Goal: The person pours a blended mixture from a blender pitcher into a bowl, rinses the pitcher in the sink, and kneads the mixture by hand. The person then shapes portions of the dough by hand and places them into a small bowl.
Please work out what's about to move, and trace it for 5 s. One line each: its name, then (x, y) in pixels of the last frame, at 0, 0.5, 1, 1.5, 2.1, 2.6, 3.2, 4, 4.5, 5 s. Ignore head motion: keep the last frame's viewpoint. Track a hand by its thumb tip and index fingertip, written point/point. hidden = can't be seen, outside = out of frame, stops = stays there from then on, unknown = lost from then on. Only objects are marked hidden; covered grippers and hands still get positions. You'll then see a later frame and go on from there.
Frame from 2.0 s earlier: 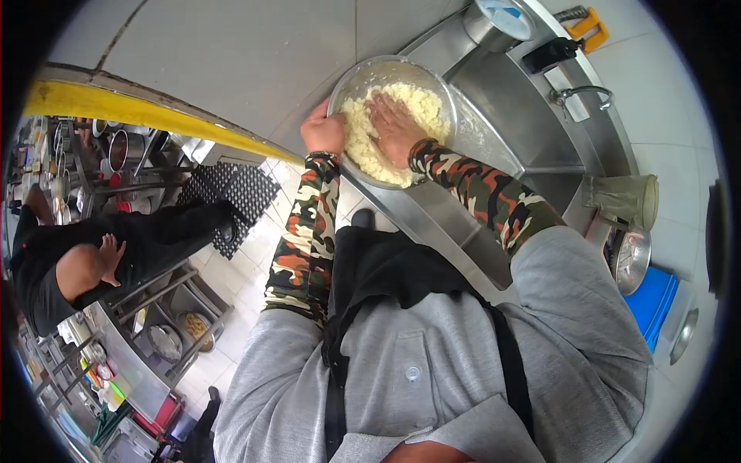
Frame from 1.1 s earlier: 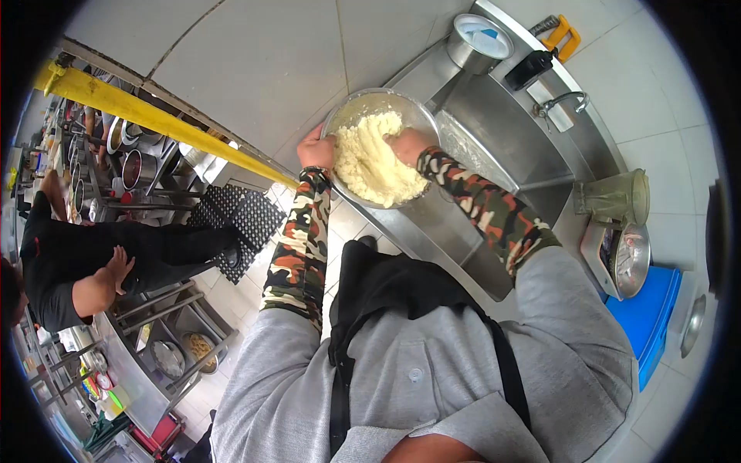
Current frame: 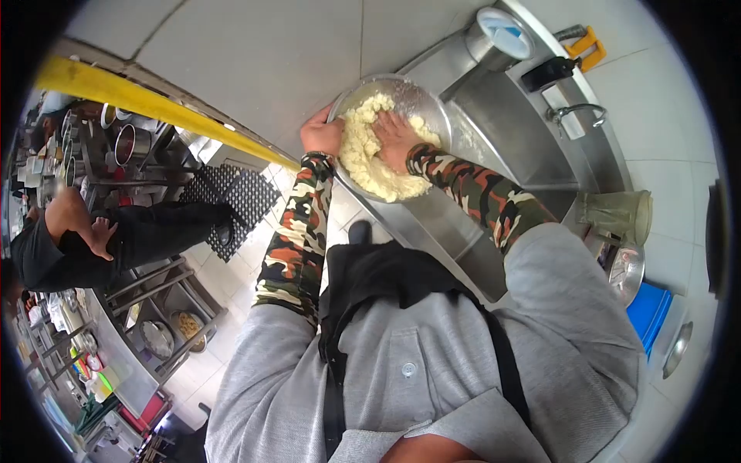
large steel bowl of yellow dough: (389, 138) (390, 140) (386, 139) (391, 141) (477, 140) (502, 166) (519, 171) (494, 183) (494, 168) (386, 136)
left hand: (341, 116)/(337, 103) (341, 115)/(338, 106) (341, 112)/(337, 104) (340, 119)/(337, 108) (434, 125)/(435, 124) (466, 193)/(472, 182) (484, 205)/(485, 182) (454, 205)/(458, 190) (457, 193)/(458, 173) (333, 143)/(332, 141)
right hand: (378, 151)/(375, 121) (346, 136)/(352, 136) (372, 149)/(362, 118) (449, 124)/(450, 120) (520, 112)/(517, 114) (525, 171)/(549, 152) (550, 149)/(550, 146) (491, 163)/(491, 157) (467, 174)/(478, 144) (365, 147)/(355, 123)

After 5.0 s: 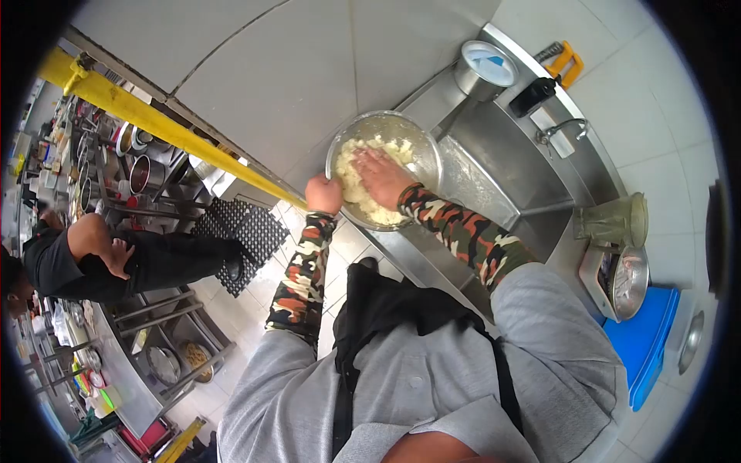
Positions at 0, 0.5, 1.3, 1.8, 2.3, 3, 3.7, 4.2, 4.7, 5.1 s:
large steel bowl of yellow dough: (383, 170) (383, 168) (392, 179) (450, 220) (539, 288) (567, 302) stops
small steel bowl: hidden hidden (518, 444) (518, 444) (518, 444) (518, 444) (522, 447) (515, 376) (498, 361) (491, 353)
black round blender lid: hidden hidden (524, 446) (524, 446) (524, 446) (524, 446) (529, 448) (524, 390) (523, 382) (557, 391)
left hand: (336, 179)/(336, 177) (338, 161)/(341, 154) (347, 176)/(344, 170) (412, 205)/(412, 194) (524, 259)/(517, 253) (553, 250)/(534, 245) (533, 280)/(523, 290) (535, 378)/(517, 383) (531, 374)/(515, 372) (514, 369)/(500, 360)
right hand: (365, 182)/(355, 159) (374, 177)/(368, 153) (415, 183)/(411, 178) (494, 235)/(499, 224) (605, 305)/(602, 299) (605, 307)/(600, 297) (549, 450)/(547, 455) (532, 423)/(533, 423) (529, 420)/(535, 417) (552, 413)/(557, 411)

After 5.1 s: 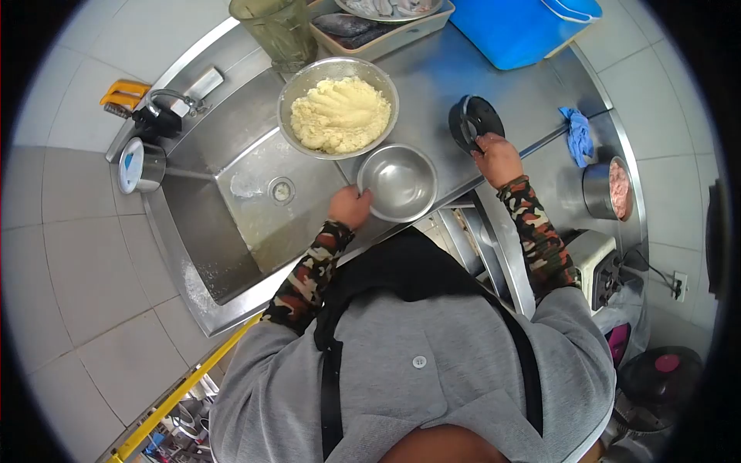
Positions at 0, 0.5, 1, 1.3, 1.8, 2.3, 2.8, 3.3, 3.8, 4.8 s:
small steel bowl: (397, 183) (387, 162) stops
black round blender lid: (476, 125) hidden hidden hidden hidden hidden hidden hidden (463, 116) (463, 116)
left hand: (369, 190)/(357, 199) (290, 172)/(293, 182) (153, 239)/(165, 233) (137, 311)/(145, 301) (168, 254)/(158, 251) (164, 247)/(166, 243) (177, 194)/(174, 192) (231, 191)/(234, 184) (193, 137)/(198, 137) (225, 92)/(226, 76)
right hand: (475, 152)/(478, 143) (367, 118)/(364, 102) (192, 254)/(188, 253) (227, 325)/(226, 324) (102, 213)/(109, 212) (100, 248)/(98, 241) (131, 158)/(133, 152) (190, 118)/(189, 122) (212, 81)/(212, 82) (244, 145)/(238, 134)

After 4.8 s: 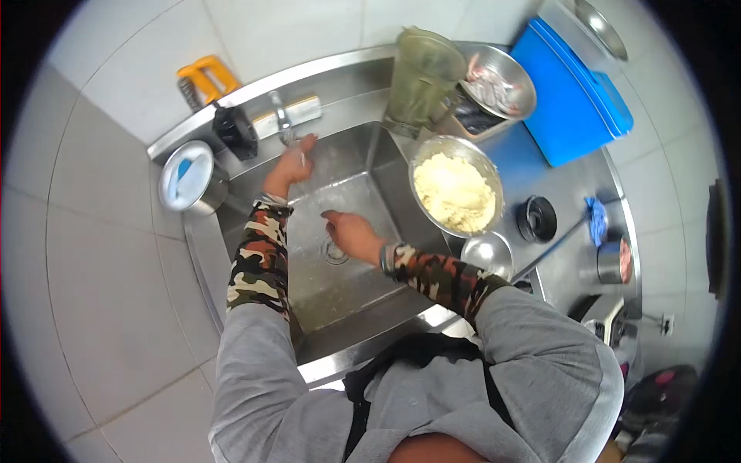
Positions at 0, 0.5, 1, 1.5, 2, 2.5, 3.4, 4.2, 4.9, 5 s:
handful of yellow dough: hidden hidden hidden hidden (484, 201) (475, 182) (462, 194) (462, 195) (489, 181) (490, 183)
left hand: (307, 153)/(310, 131) (352, 217)/(346, 215) (379, 186)/(385, 189) (426, 205)/(432, 208) (439, 204)/(440, 203) (463, 160)/(482, 160) (458, 172)/(472, 169) (453, 171)/(465, 167) (500, 167)/(493, 163) (506, 169)/(498, 167)
right hand: (338, 234)/(326, 217) (389, 273)/(378, 265) (414, 244)/(407, 236) (465, 238)/(458, 204) (477, 197)/(462, 188) (478, 188)/(479, 171) (464, 187)/(462, 179) (459, 183)/(455, 175) (485, 154)/(465, 154) (488, 156)/(468, 155)

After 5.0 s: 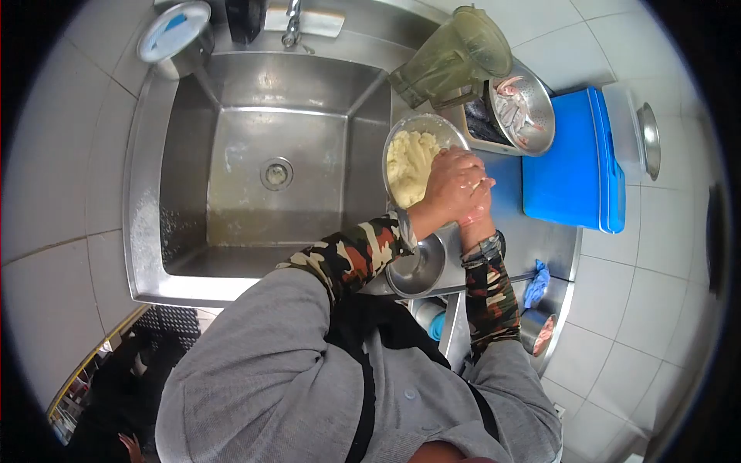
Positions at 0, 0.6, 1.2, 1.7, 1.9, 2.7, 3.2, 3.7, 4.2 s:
handful of yellow dough: (465, 185) hidden hidden (432, 164) (432, 164) (435, 171) stops
left hand: (490, 181)/(483, 174) (474, 176)/(463, 174) (472, 173)/(462, 172) (413, 119)/(431, 128) (412, 130)/(432, 138) (441, 149)/(455, 156) (436, 150)/(451, 158) (439, 151)/(453, 159) (440, 141)/(456, 147)
right hand: (477, 161)/(458, 147) (462, 158)/(441, 146) (457, 155)/(433, 146) (464, 154)/(447, 159) (448, 155)/(449, 150) (436, 165)/(441, 166) (433, 162)/(436, 158) (434, 167)/(440, 156) (444, 163)/(446, 150)

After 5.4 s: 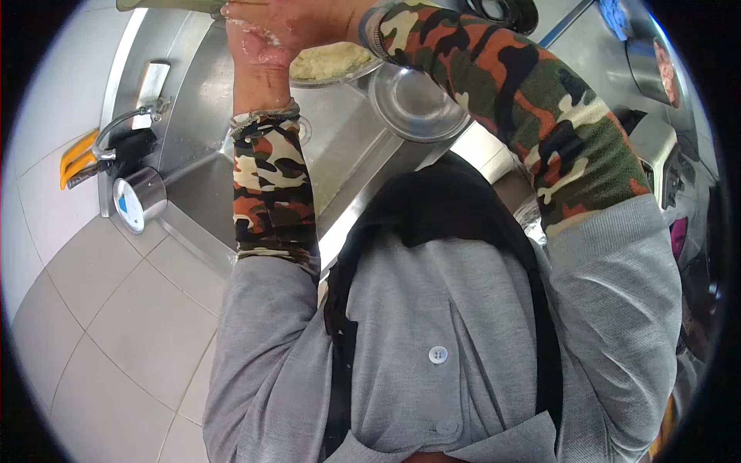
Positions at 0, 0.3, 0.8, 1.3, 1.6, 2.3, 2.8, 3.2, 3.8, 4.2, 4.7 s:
handful of yellow dough: hidden hidden hidden (279, 33) (294, 44) (422, 92) (412, 94) (402, 96) stops
handful of yellow dough: hidden hidden hidden hidden hidden hidden (348, 24) (310, 17) (281, 29) (283, 41) (291, 44)
left hand: (242, 8)/outside (240, 5)/outside (241, 7)/outside (240, 13)/(273, 1) (261, 16)/(297, 9) (428, 101)/(442, 87) (420, 101)/(433, 85) (298, 40)/(292, 30) (249, 15)/outside (273, 23)/(286, 7) (280, 20)/(297, 8)
right hand: (261, 50)/(234, 12) (263, 47)/(240, 10) (259, 53)/(249, 20) outside outside (372, 43)/(357, 4) (345, 24)/(334, 7) (327, 25)/outside (261, 27)/(256, 8) (265, 40)/(263, 33) (272, 37)/(271, 30)

